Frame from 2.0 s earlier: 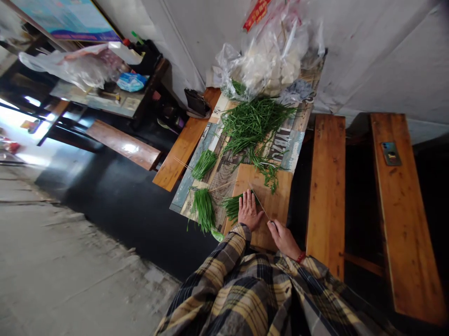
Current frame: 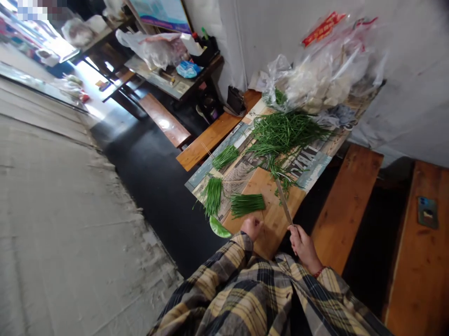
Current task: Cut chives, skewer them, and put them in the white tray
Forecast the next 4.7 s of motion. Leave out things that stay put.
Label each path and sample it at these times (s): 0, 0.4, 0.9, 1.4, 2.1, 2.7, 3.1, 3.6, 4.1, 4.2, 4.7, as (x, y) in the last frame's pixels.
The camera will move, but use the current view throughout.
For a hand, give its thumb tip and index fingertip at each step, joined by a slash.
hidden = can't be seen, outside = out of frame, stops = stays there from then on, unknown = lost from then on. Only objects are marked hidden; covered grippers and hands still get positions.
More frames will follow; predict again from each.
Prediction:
steel cleaver: (283, 203) (279, 208) (278, 208) (278, 212) (264, 206) (262, 204) stops
skewer of trimmed chives: (247, 203) (246, 205) (244, 207) (241, 203) (213, 179) (243, 172) (253, 169) (258, 170) (252, 169) (251, 168) (247, 164)
skewer of trimmed chives: (225, 157) (225, 157) (225, 157) (225, 157) (225, 157) (225, 157) (224, 160) (224, 160) (223, 163) (222, 161) (247, 166)
left hand: (260, 223)/(258, 225) (261, 220)/(263, 220) (259, 220)/(259, 221) (241, 215)/(243, 216) (210, 190)/(214, 194) (242, 185)/(248, 188) (206, 160)/(211, 159) (208, 158)/(210, 162) (212, 170)/(211, 173) (213, 170)/(212, 174) (239, 178)/(242, 183)
right hand: (293, 229)/(288, 232) (291, 233)/(287, 236) (291, 231)/(289, 233) (289, 229)/(286, 228) (271, 226)/(272, 223) (236, 195)/(238, 197) (247, 195)/(250, 197) (251, 193)/(254, 197) (248, 192)/(250, 195) (248, 192)/(249, 195) (243, 187)/(242, 188)

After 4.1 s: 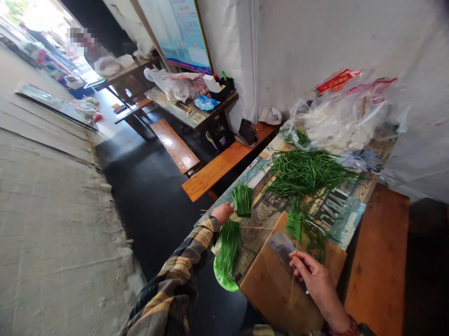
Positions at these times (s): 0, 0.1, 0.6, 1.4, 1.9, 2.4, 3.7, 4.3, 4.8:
steel cleaver: (285, 252) (285, 252) (285, 252) (285, 252) (285, 252) (285, 252) (285, 252) (285, 252) (295, 262)
skewer of trimmed chives: (295, 224) (293, 223) (290, 219) (297, 221) (263, 205) (238, 191) stops
skewer of trimmed chives: (243, 200) (243, 199) (284, 217) (291, 218) (262, 204) (236, 189) stops
skewer of long chives: (229, 245) (229, 245) (229, 245) (229, 245) (229, 245) hidden (231, 239) (234, 234) (237, 251)
left hand: (233, 211)/(232, 215) (236, 212)/(235, 218) (293, 249)/(290, 250) (314, 266)/(310, 260) (262, 221)/(262, 227) (242, 204)/(244, 207) (239, 245)/(223, 235) (236, 240)/(228, 237) (237, 240)/(236, 238)
right hand: (292, 258)/(290, 257) (294, 259)/(290, 258) (297, 260)/(287, 254) (299, 263)/(289, 259) (318, 276)/(311, 266) (329, 283)/(323, 279) (332, 304)/(326, 296) (331, 307)/(324, 300) (323, 313)/(321, 298)

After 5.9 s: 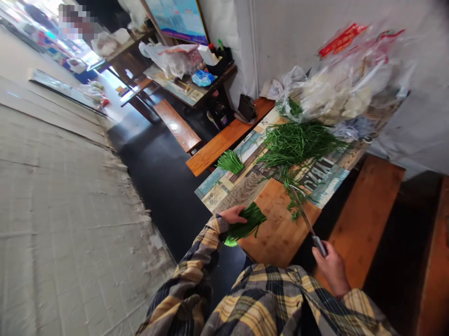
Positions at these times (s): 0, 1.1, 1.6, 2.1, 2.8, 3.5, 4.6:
steel cleaver: (304, 216) (288, 217) (288, 215) (283, 216) (278, 218) (278, 221) (273, 219)
left hand: (249, 224)/(252, 215) (270, 221)/(265, 205) stops
right hand: (314, 247)/(316, 246) (306, 247)/(302, 243) (302, 243)/(300, 243) (297, 244)/(295, 241) (291, 244)/(290, 241) (290, 245)/(288, 240) (287, 246)/(285, 242)

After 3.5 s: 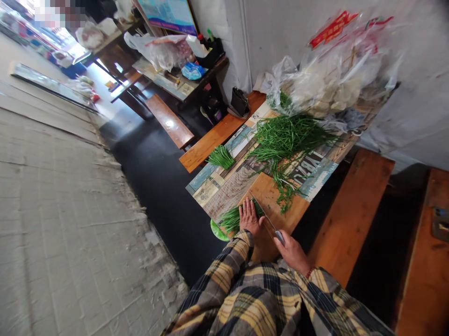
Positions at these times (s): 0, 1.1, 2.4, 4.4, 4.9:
steel cleaver: (265, 216) (261, 214) (276, 199) (301, 212) (305, 216)
left hand: (263, 217)/(253, 201) (259, 215)/(254, 201) (258, 215)/(253, 199) (263, 218)/(262, 223) unknown
right hand: (276, 238)/(275, 234) (273, 240)/(272, 235) (281, 223)/(281, 227) (311, 245)/(308, 245) (314, 248)/(310, 246)

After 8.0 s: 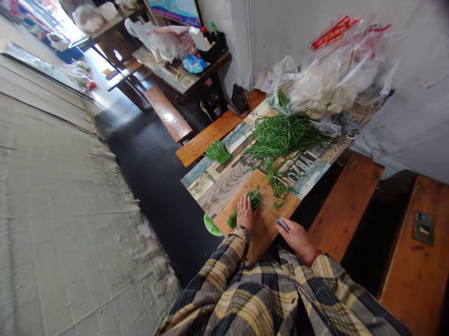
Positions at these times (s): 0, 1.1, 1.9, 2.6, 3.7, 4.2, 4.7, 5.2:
steel cleaver: (270, 212) (268, 210) (259, 203) (279, 201) (265, 196) stops
skewer of long chives: (246, 207) (244, 208) (243, 207) (243, 213) (242, 213) (236, 218) (218, 237) (172, 251)
left hand: (253, 212)/(250, 197) (254, 211)/(251, 196) (252, 211)/(252, 197) (222, 216)/(224, 207) (226, 219)/(228, 220) (223, 228)/(223, 233) (215, 255)/(217, 261) (172, 275)/(185, 264)
right hand: (278, 226)/(277, 221) (276, 222)/(275, 220) (266, 213)/(268, 214) (290, 223)/(290, 219) (277, 232)/(280, 223) (274, 247)/(277, 237) (226, 263)/(224, 256) (184, 275)/(186, 265)

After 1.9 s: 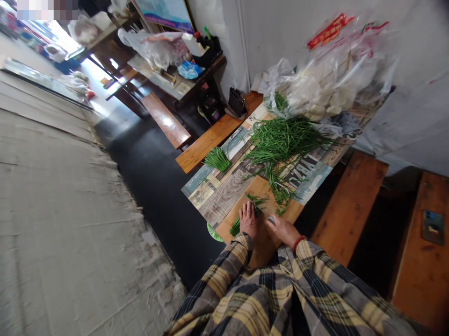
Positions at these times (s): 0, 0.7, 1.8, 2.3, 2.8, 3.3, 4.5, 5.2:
steel cleaver: (261, 209) (282, 207) (267, 202) stops
skewer of long chives: (246, 215) (246, 222) (244, 222) (238, 229) (220, 254) (174, 272) outside outside
left hand: (254, 218)/(254, 205) (224, 226)/(226, 216) (228, 229)/(230, 229) (225, 240)/(226, 245) (218, 274)/(220, 279) (174, 300)/(187, 285) outside outside
right hand: (269, 222)/(271, 222) (294, 233)/(294, 228) (281, 241)/(284, 231) (279, 258)/(281, 247) (229, 282)/(228, 273) (187, 296)/(189, 284) outside/(27, 331) (14, 262)/(46, 253)

